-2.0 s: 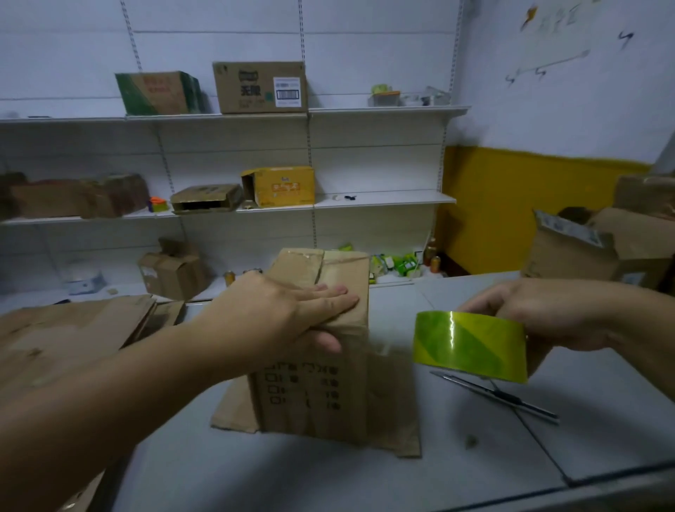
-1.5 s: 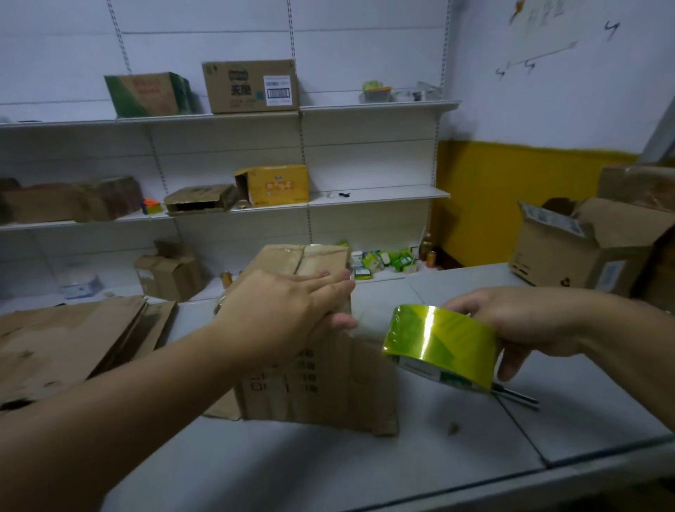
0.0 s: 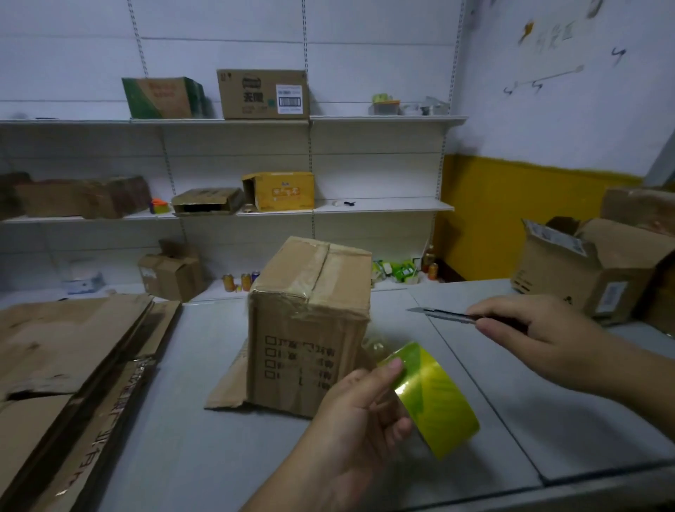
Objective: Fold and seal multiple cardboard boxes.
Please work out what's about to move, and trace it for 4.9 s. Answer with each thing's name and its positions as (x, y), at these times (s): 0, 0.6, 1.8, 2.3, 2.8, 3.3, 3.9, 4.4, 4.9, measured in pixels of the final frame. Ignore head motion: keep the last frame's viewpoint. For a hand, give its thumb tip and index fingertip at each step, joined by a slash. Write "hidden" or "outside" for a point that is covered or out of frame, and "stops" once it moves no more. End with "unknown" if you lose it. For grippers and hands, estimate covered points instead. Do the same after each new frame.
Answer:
small printed cardboard box: (309, 327) (309, 327) (325, 297) (332, 290) (297, 337) (296, 348) (307, 344) (317, 345) (315, 331)
yellow-green tape roll: (432, 399) (431, 400) (379, 418) (379, 420) (374, 447) (380, 451) (401, 452) (439, 494) (333, 480)
thin utility knife: (464, 317) (379, 335) (356, 331) (348, 323) (220, 337) hidden (277, 369) (270, 363) (258, 311)
left hand: (409, 370)/(388, 367) (420, 380)/(399, 372) (377, 355)/(388, 354) (377, 353)/(385, 346) (349, 366)/(360, 368) (353, 369)/(366, 366) (349, 386)/(363, 386) (352, 415)/(315, 398) (338, 412)/(352, 412)
right hand: (483, 326)/(459, 325) (408, 326)/(395, 324) (401, 332)/(395, 331) (395, 319)/(398, 332) (311, 312)/(294, 316) (343, 323)/(333, 351) (344, 343)/(362, 349) (342, 338)/(365, 351) (307, 325)/(296, 285)

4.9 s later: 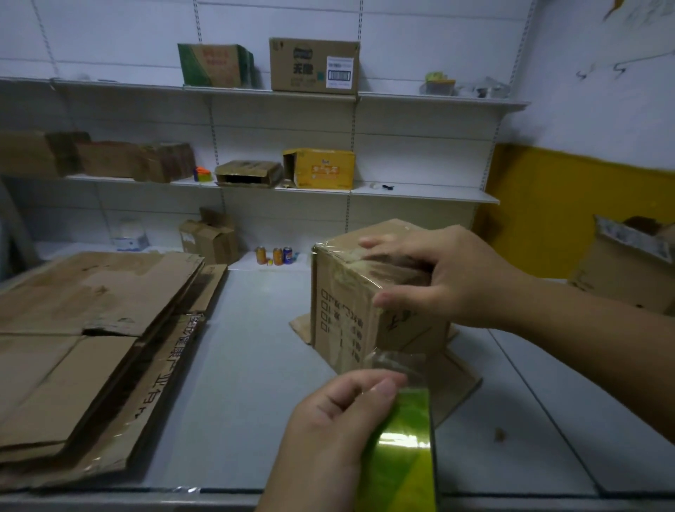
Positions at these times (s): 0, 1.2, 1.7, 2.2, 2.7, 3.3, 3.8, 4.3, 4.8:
yellow-green tape roll: (399, 452) (259, 351) (273, 346) (268, 328) (243, 347) (261, 354) (260, 356) (263, 361) (276, 368)
thin utility knife: (399, 261) (421, 265) (311, 314) (320, 319) (329, 358) (341, 394) (339, 400) (340, 408) (369, 410)
left hand: (404, 386)/(420, 389) (264, 336)/(280, 332) (284, 354)/(295, 329) (268, 363)/(268, 341) (273, 387)/(281, 369) (279, 415)/(282, 411) (282, 416)/(291, 412) (296, 407)/(313, 368) (337, 215)/(343, 188)
right hand: (375, 297)/(358, 257) (392, 279)/(389, 243) (279, 341)/(284, 332) (288, 349)/(291, 353) (294, 392)/(296, 392) (339, 389)/(332, 386) (292, 398)/(306, 408) (316, 416)/(337, 423) (433, 212)/(450, 190)

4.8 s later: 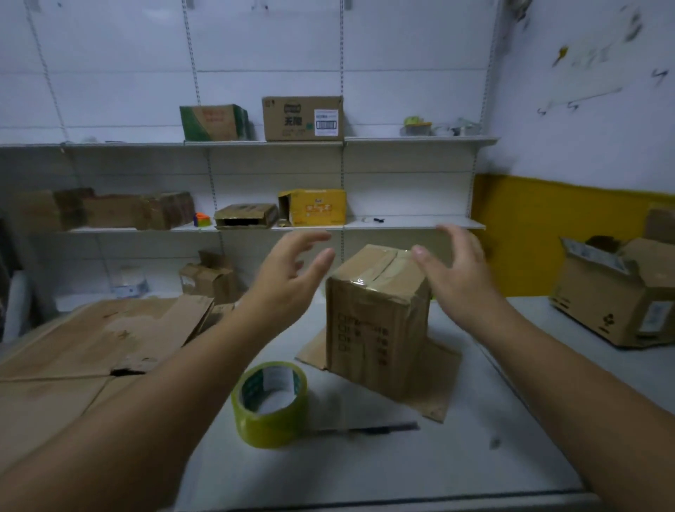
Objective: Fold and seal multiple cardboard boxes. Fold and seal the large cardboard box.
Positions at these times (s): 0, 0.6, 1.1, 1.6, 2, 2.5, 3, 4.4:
small printed cardboard box: (378, 320) (385, 316) (381, 318) (407, 224) (416, 243) (436, 307) (439, 319) (467, 317)
left hand: (334, 254)/(337, 232) (390, 274)/(388, 264) (387, 261)/(396, 269) (328, 208)/(382, 260) (395, 284)/(386, 265) (371, 276)/(378, 276) (441, 328)/(455, 276) (444, 270)/(404, 243)
right hand: (413, 247)/(427, 227) (387, 280)/(374, 262) (404, 260)/(403, 269) (455, 222)/(463, 216) (463, 296)/(448, 267) (523, 264)/(486, 274) (496, 274)/(500, 245) (508, 277)/(502, 268)

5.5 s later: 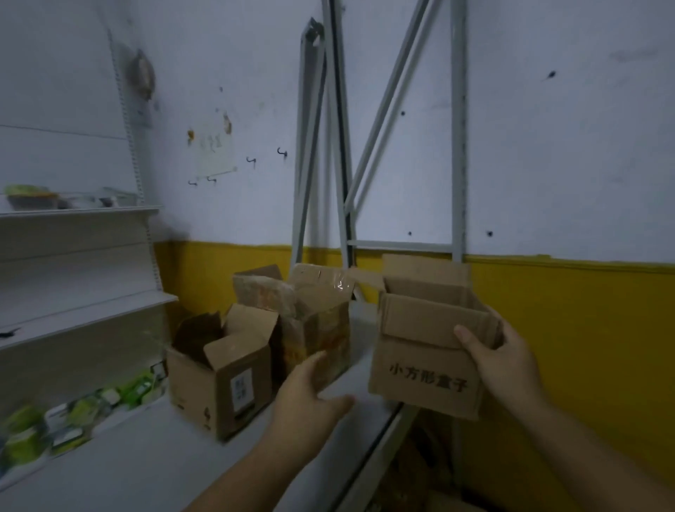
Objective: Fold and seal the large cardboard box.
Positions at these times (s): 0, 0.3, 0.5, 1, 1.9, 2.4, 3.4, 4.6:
small printed cardboard box: (432, 343) (408, 351) (404, 344) (419, 338) (356, 374) (292, 395) stops
open cardboard box with white label: (219, 372) (219, 372) (229, 363) (290, 336) (277, 344) stops
left hand: (359, 391)/(334, 353) (220, 409)/(161, 380) (252, 397)/(192, 350) (315, 364)/(266, 331) (225, 385)/(214, 353) unknown
right hand: (454, 325)/(480, 301) (432, 348)/(447, 324) (427, 339)/(444, 316) (431, 334)/(462, 301) (322, 345)/(346, 288) outside unknown

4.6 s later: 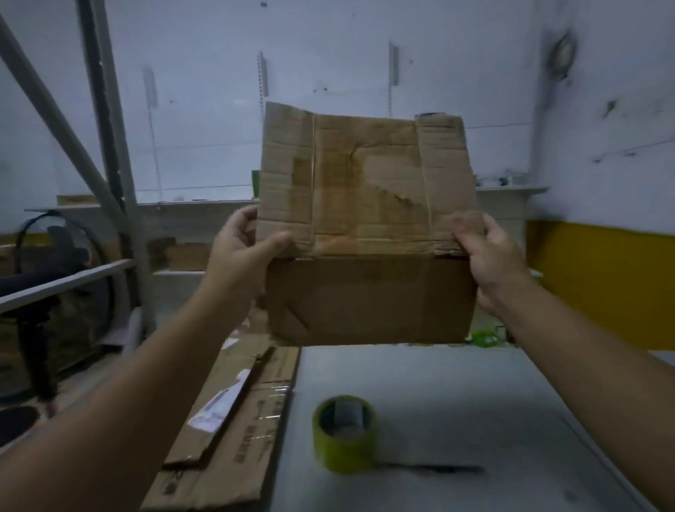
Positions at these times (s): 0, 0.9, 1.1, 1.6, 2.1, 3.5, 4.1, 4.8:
large stained cardboard box: (367, 232) (484, 343) (487, 335) (488, 336) (491, 335) (544, 352) (534, 348) (546, 332)
left hand: (297, 233)/(279, 208) (419, 378)/(413, 342) (408, 376)/(419, 343) (417, 361)/(414, 340) (424, 390)/(436, 375) (467, 332)/(484, 320) (498, 406)/(515, 347) (493, 297)/(469, 294)
right hand: (448, 212)/(446, 216) (539, 373)/(536, 354) (547, 380)/(534, 345) (564, 360)/(547, 339) (561, 340)/(561, 314) (591, 340)/(570, 320) (584, 317)/(581, 307) (583, 292)/(577, 298)

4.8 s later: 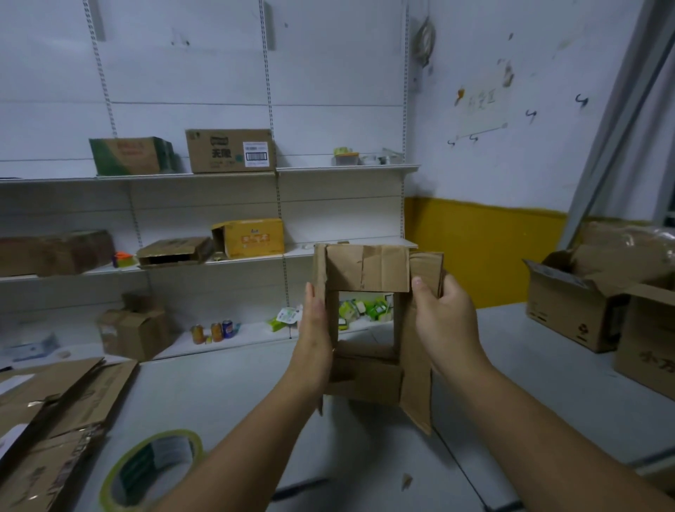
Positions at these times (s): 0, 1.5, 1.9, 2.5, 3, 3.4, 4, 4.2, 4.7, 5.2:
large stained cardboard box: (371, 327) (362, 303) (357, 353) (350, 350) (301, 370) (351, 336) (310, 357) (320, 353) (331, 368) (326, 376)
left hand: (326, 290)/(320, 283) (308, 288)/(304, 253) (299, 328)/(291, 316) (283, 387)/(269, 393) (225, 396)/(223, 387) (275, 354)/(288, 368) (225, 368)/(247, 393) (239, 360)/(260, 385) (247, 315)/(246, 299) (341, 336)/(341, 321)
right hand: (417, 272)/(411, 280) (354, 223)/(369, 243) (341, 271)/(364, 283) (342, 275)/(356, 290) (311, 304)/(318, 325) (353, 266)/(365, 284) (323, 282)/(333, 303) (329, 288)/(344, 308) (325, 297)/(340, 297) (355, 271)/(352, 281)

